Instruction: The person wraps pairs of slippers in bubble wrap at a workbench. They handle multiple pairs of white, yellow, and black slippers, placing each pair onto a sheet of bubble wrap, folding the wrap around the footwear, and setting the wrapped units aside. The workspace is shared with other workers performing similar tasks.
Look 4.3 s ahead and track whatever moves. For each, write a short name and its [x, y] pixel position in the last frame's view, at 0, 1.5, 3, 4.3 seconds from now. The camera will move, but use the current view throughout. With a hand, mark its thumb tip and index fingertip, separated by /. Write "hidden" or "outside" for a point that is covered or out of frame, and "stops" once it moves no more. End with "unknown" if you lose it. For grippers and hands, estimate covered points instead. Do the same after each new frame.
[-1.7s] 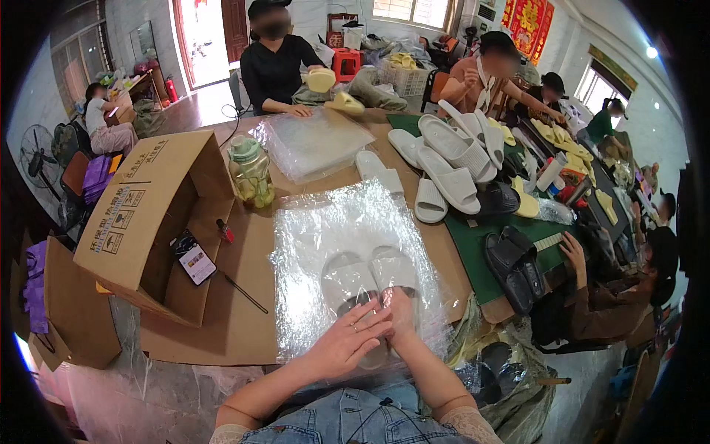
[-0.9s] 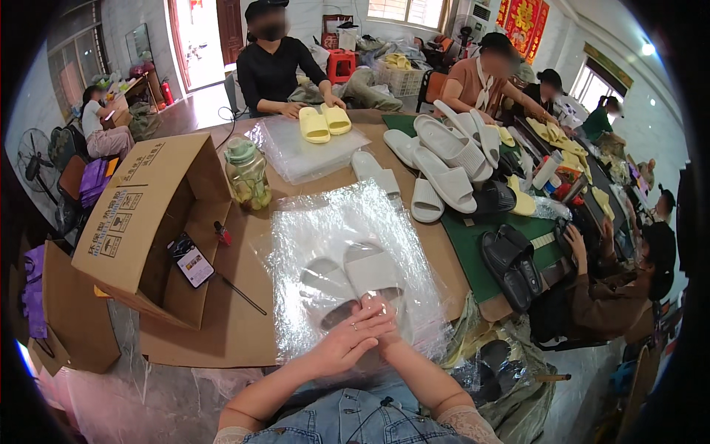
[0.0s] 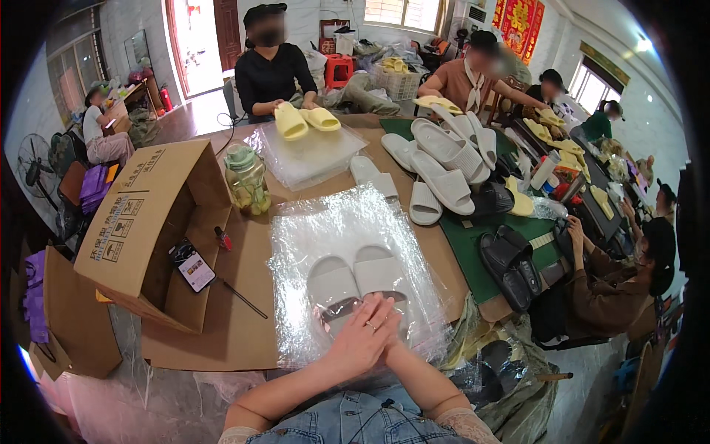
pair of white slippers: [358, 293] [362, 281] [369, 286] [371, 281]
left hand: [384, 339]/[398, 312] [336, 299]/[326, 267] [334, 296]/[323, 267] [330, 295]/[318, 268]
right hand: [349, 314]/[355, 308] [368, 294]/[370, 278] [422, 377]/[417, 377] [369, 278]/[378, 283]

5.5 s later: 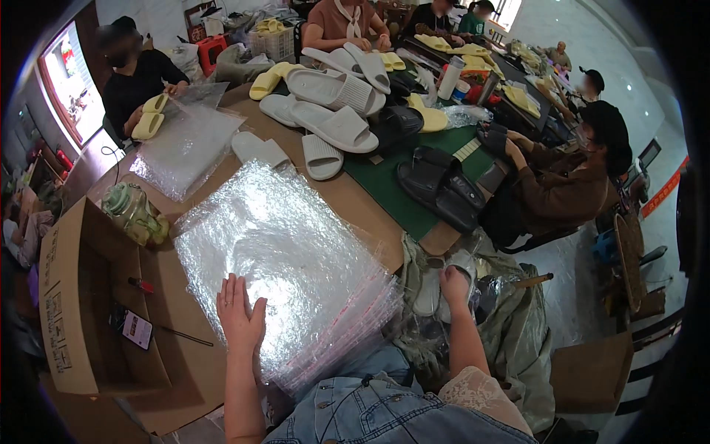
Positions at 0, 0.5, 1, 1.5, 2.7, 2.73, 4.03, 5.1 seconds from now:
pair of white slippers: [444, 286] [423, 312] stops
clear plastic bag: [442, 291] [417, 321] stops
pair of black slippers: [442, 186] [442, 186] [441, 186] [425, 222] [334, 313] [329, 311] [282, 272] [283, 272]
left hand: [262, 302]/[240, 279] [266, 301]/[245, 278] [257, 295]/[243, 279] [284, 308]/[277, 288] [323, 326]/[329, 297] [323, 328]/[330, 299] [270, 299]/[246, 268] [270, 298]/[246, 268]
right hand: [439, 271]/[445, 276] [462, 262]/[460, 271] [452, 188]/[461, 170] [434, 216]/[447, 214] [344, 313]/[356, 301] [339, 310]/[350, 298] [291, 281]/[298, 263] [293, 280]/[297, 262]

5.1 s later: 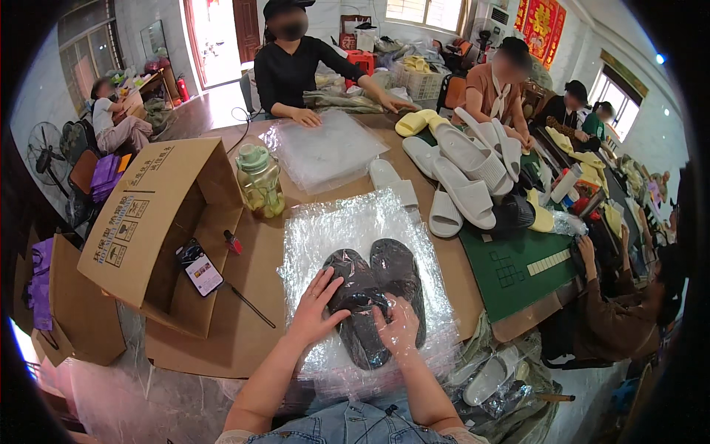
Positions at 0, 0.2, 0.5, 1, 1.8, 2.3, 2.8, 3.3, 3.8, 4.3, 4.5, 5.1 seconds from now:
pair of black slippers: [375, 299] [375, 299] [374, 299] [375, 299] [376, 298] [376, 298] [376, 299] [375, 299] [377, 300] [373, 298] [372, 297] [422, 327]
clear plastic bag: [368, 293] [368, 293] [368, 293] [369, 293] [369, 293] [369, 293] [370, 293] [369, 293] [369, 296] [369, 296] [368, 295] [418, 324]
right hand: [375, 308]/[386, 295] [375, 308]/[386, 295] [374, 308]/[385, 295] [375, 308]/[386, 296] [375, 308]/[386, 295] [375, 308]/[385, 295] [374, 309]/[386, 296] [374, 309]/[385, 294] [415, 384]/[407, 378] [373, 297]/[393, 293] [372, 294]/[384, 295] [427, 329]/[435, 334]

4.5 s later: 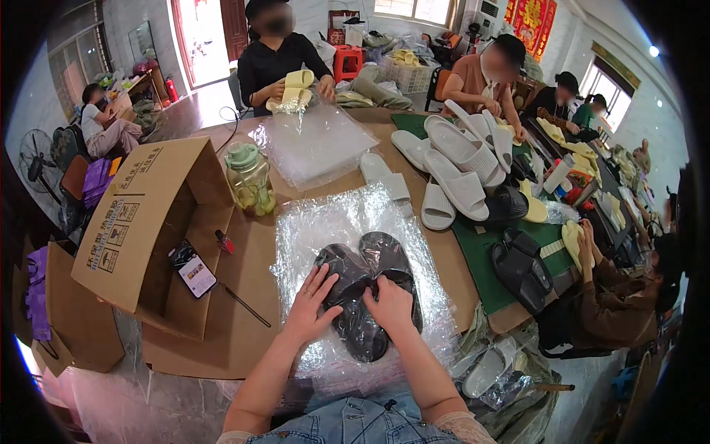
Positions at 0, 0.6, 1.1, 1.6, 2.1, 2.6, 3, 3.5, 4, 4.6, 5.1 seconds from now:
pair of black slippers: [367, 292] [418, 321] [493, 384] [479, 368] [475, 367] [478, 351] [496, 350] stops
clear plastic bag: [363, 290] [415, 318] [487, 388] [474, 374] [470, 373] [477, 356] [497, 353] stops
pair of black slippers: [521, 268] [521, 268] [521, 268] [521, 268] [521, 268] [521, 268] [521, 266] [495, 297] [498, 311] [419, 356] [374, 307]
left hand: [342, 309]/[337, 276] [340, 304]/[333, 279] [325, 305]/[324, 280] [327, 305]/[324, 280] [326, 306]/[323, 281] [327, 307]/[324, 283] [330, 307]/[325, 282] [333, 304]/[325, 283] [367, 345]/[365, 313] [362, 321]/[370, 299] [377, 363]/[398, 344]
right hand: [367, 289]/[379, 289] [424, 322]/[431, 327] [505, 383]/[510, 389] [487, 334]/[494, 334] [474, 341]/[478, 336] [485, 331]/[487, 325] [530, 281]/[542, 267] [498, 294]/[508, 296] [507, 315]/[512, 311] [424, 361]/[434, 351] [378, 312]/[388, 309]

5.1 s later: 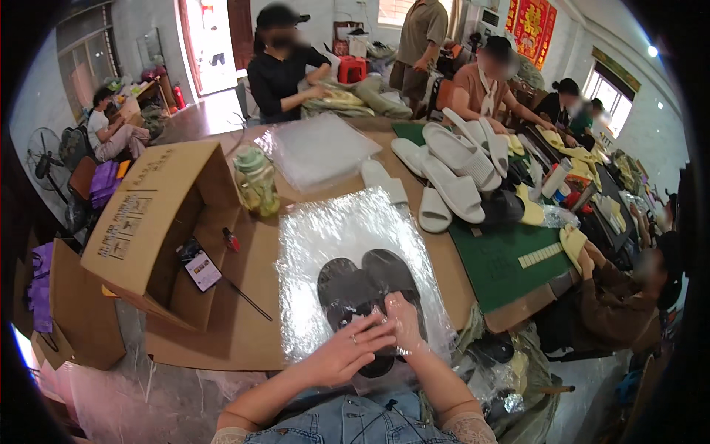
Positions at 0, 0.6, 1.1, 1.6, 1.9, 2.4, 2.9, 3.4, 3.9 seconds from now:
left hand: [372, 356]/[394, 338] [348, 311]/[351, 282] unknown
right hand: [376, 311]/[385, 307] [372, 305]/[383, 286] stops

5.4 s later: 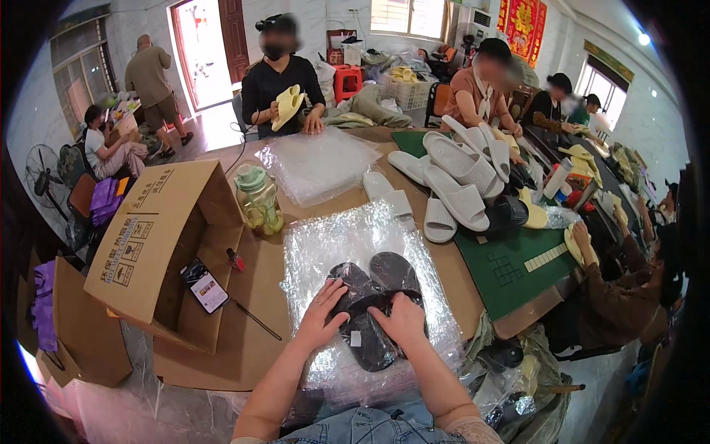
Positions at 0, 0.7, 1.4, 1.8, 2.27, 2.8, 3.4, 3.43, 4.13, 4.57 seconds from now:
pair of black slippers: [377, 306] [471, 333] [519, 373] [512, 372] stops
clear plastic bag: [371, 302] [468, 335] [514, 377] [507, 377] stops
pair of yellow slippers: [579, 244] [579, 244] [579, 244] [579, 244] [579, 244] [508, 276] [495, 301] [495, 301] [428, 368] [382, 338]
left hand: [347, 315]/[345, 289] [338, 314]/[330, 289] [333, 313]/[330, 287] [335, 314]/[331, 289] [337, 317]/[331, 292] [341, 313]/[328, 291] [373, 357]/[373, 327] [372, 355]/[372, 327] [369, 332]/[375, 317] [390, 369]/[405, 349]
right hand: [375, 307]/[393, 300] [454, 344]/[461, 348] [510, 380]/[513, 382] [512, 368]/[517, 370] [525, 362]/[533, 364] [509, 277]/[518, 277] [498, 292]/[505, 304] [499, 294]/[505, 305] [430, 374]/[436, 362] [384, 336]/[396, 333]

